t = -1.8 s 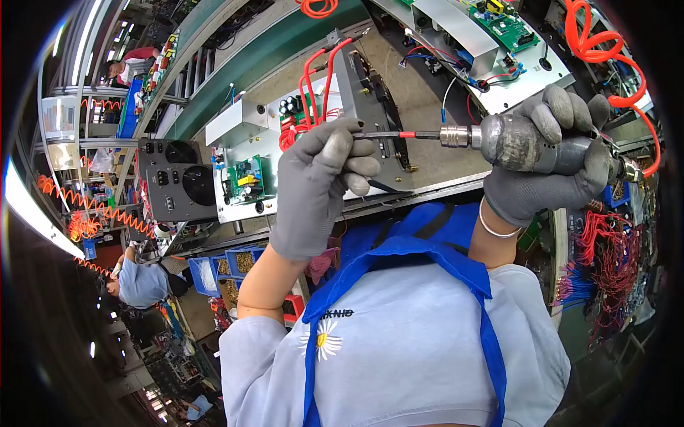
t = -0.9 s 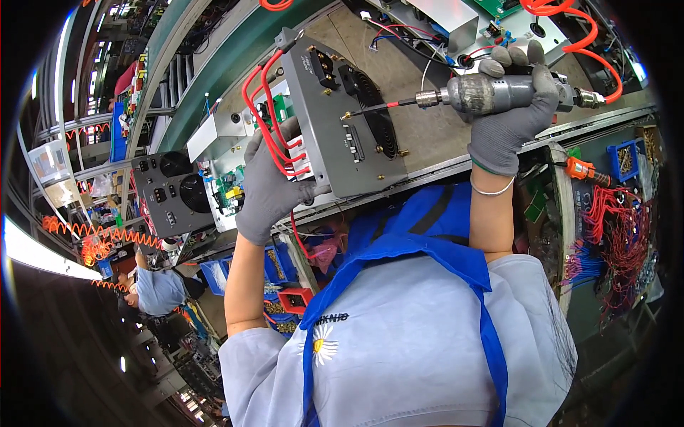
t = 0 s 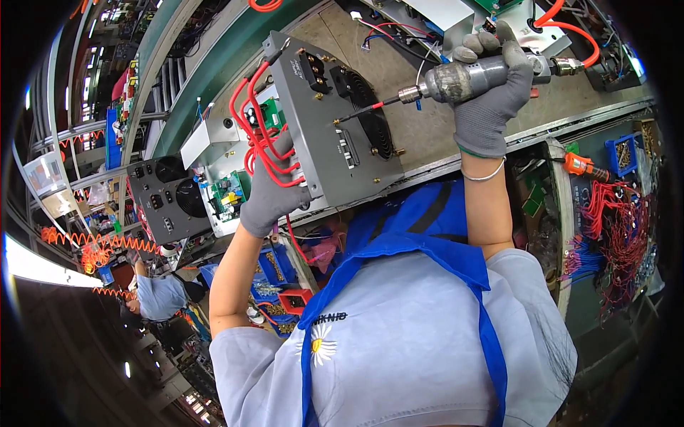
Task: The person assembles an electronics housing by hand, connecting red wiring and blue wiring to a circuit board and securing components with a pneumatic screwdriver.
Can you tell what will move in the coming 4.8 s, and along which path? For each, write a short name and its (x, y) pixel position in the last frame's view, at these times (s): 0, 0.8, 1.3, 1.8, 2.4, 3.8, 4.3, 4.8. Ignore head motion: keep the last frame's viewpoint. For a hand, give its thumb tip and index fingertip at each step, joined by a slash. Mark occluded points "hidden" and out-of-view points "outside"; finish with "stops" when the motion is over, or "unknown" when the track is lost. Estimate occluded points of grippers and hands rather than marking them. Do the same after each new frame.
grey pneumatic screwdriver: (466, 79) (461, 79) (468, 76) (586, 46) (432, 252) (344, 314) (484, 309) (498, 260)
small brass screw: hidden hidden hidden hidden hidden hidden (310, 208) (334, 202)
left hand: (319, 188)/(308, 128) (322, 185)/(307, 134) (326, 187)/(314, 129) (317, 182)/(279, 153) (243, 260)/(237, 262) (209, 243)/(209, 225) (280, 203)/(319, 195) (309, 203)/(341, 184)
right hand: (513, 51)/(499, 23) (506, 49)/(490, 25) (510, 46)/(491, 24) (601, 37)/(577, 21) (472, 307)/(467, 144) outside (557, 380)/(611, 359) (582, 315)/(630, 254)

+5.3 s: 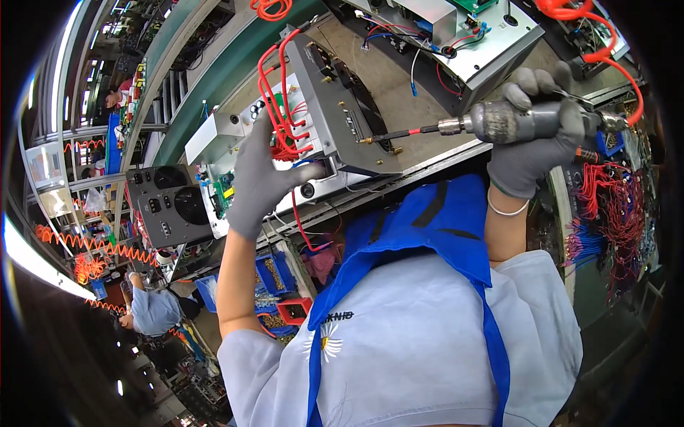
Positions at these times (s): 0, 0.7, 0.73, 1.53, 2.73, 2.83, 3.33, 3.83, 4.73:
grey pneumatic screwdriver: (509, 122) (478, 110) (478, 110) (474, 112) (492, 99) (491, 101) (491, 105) (482, 112) (453, 67)
grey circuit breaker with red leads: (308, 137) (310, 140) (311, 140) (309, 138) (342, 126) (338, 126) (343, 125) (321, 132) (302, 145)
left hand: (322, 162)/(278, 111) (342, 158)/(321, 106) (342, 159)/(321, 106) (342, 158)/(319, 107) (356, 152)/(333, 97) (354, 151)/(330, 97) (357, 151)/(332, 102) (347, 152)/(321, 102) (334, 158)/(309, 116)
right hand: (574, 112)/(562, 65) (522, 85)/(506, 62) (522, 85)/(506, 62) (514, 85)/(499, 65) (514, 66)/(505, 61) (513, 71)/(504, 67) (516, 76)/(506, 69) (518, 88)/(511, 70) (490, 36)/(486, 21)

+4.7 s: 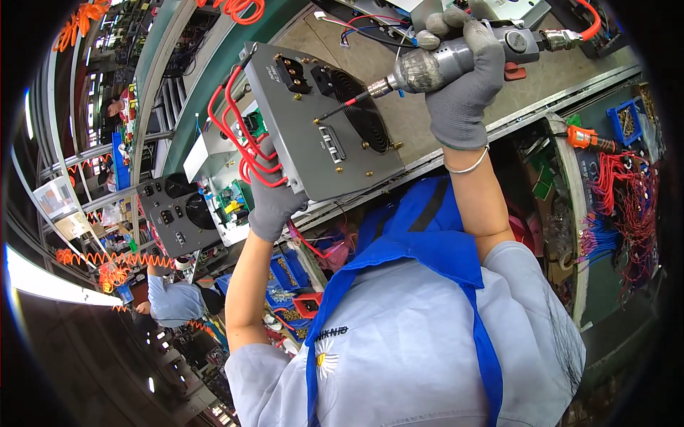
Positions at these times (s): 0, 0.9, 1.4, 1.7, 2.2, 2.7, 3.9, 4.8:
grey pneumatic screwdriver: (436, 66) (435, 67) (433, 60) (498, 65) (446, 241) (440, 340) (328, 281) (319, 379)
grey circuit breaker with red leads: (282, 171) (284, 170) (289, 169) (299, 161) stops
left hand: (321, 175)/(290, 133) (322, 176)/(290, 130) (324, 175)/(292, 131) (308, 189)/(254, 184) (314, 245)/(299, 236) (255, 173)/(248, 140) (299, 268)/(282, 264) (364, 369)/(360, 378)
right hand: (479, 23)/(473, 2) (482, 29)/(473, 8) (474, 22)/outside (534, 39)/(511, 12) (474, 254)/(465, 155) (438, 360)/(471, 317) (324, 292)/(306, 254) (313, 379)/(294, 365)

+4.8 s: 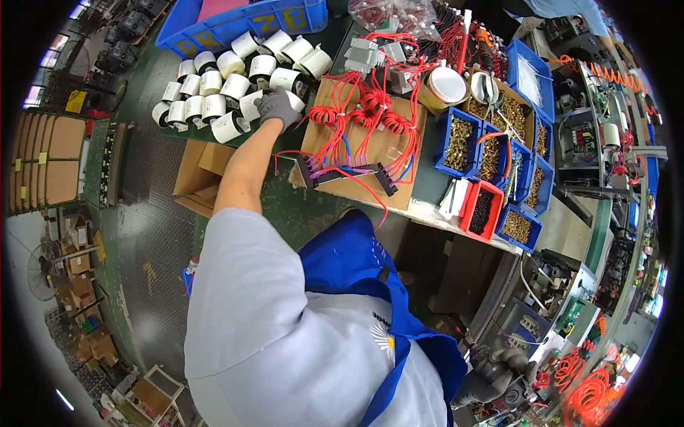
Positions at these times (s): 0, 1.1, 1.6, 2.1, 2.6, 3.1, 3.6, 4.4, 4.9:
grey pneumatic screwdriver: (500, 379) outside outside (523, 419) (469, 415) (498, 409) (532, 404) (552, 407) (542, 420)
white cylindrical capacitor: (289, 105) (550, 368) (545, 351) (550, 358) stops
left hand: (298, 117)/(280, 95) (545, 360)/(557, 376) (543, 345)/(549, 359) (566, 352)/(581, 349) (507, 119)/(503, 92) (505, 105)/(505, 103) (504, 76)/(503, 76) (576, 171)/(573, 169) (559, 363)/(545, 366)
right hand: (505, 372)/(527, 360) (481, 424)/outside outside outside outside outside outside/(542, 421) (543, 420)/(561, 419) outside

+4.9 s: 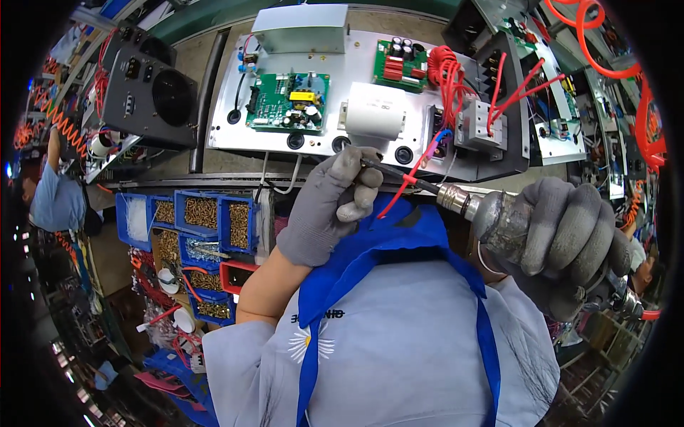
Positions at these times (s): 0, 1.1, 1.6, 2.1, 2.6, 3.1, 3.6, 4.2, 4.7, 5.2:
grey pneumatic screwdriver: (518, 227) (546, 191) (528, 142) (523, 123) (502, 97) (463, 48) (459, 35) (432, 156) (409, 157) (407, 126)
left hand: (347, 153)/(379, 162) (377, 151)/(391, 167) (359, 144)/(366, 79) (361, 145)/(367, 84) (360, 146)/(368, 85) (361, 146)/(368, 87) (359, 135)/(355, 79) (304, 158)/(322, 145) (302, 140)/(324, 143) (317, 143)/(343, 155)
right hand: (556, 314)/(629, 270) (590, 247)/(599, 223) (554, 144)/(574, 75) (525, 119)/(546, 56) (452, 75)/(485, 30) (420, 39)/(423, 24) (422, 28)/(420, 3) (536, 199)/(570, 66) (501, 202)/(523, 35) (483, 124)/outside

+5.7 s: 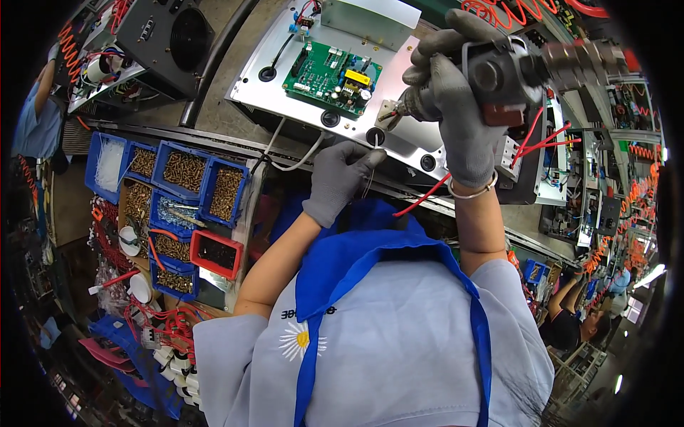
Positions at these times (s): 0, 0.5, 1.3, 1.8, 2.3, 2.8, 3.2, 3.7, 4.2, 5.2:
grey pneumatic screwdriver: (465, 83) (452, 53) (567, 185) hidden hidden hidden hidden hidden hidden hidden
loose red wire: (425, 195) (425, 195) (425, 195) (425, 195) (425, 195) (425, 195) (428, 155) (433, 116) (438, 179) (438, 179)
blue wire with ring terminal: (470, 157) (470, 157) (470, 157) (470, 157) (473, 152) (481, 150) hidden hidden hidden hidden
left hand: (381, 154)/(369, 161) (379, 147)/(369, 164) (359, 140)/(351, 157) (356, 146)/(353, 158) (449, 169)/(435, 169) (453, 148)/(443, 155) (386, 167)/(388, 156) (398, 104)/(405, 88) (270, 154)/(253, 140) (171, 275)/(166, 272)
right hand: (430, 62)/(439, 22) (424, 35)/(430, 12) (550, 194)/(554, 186) (448, 188)/(456, 178) (463, 190)/(466, 183) (495, 147)/(489, 133) (458, 136)/(471, 137) (463, 138)/(469, 135) (477, 113)/(471, 96) (267, 196)/(253, 166)

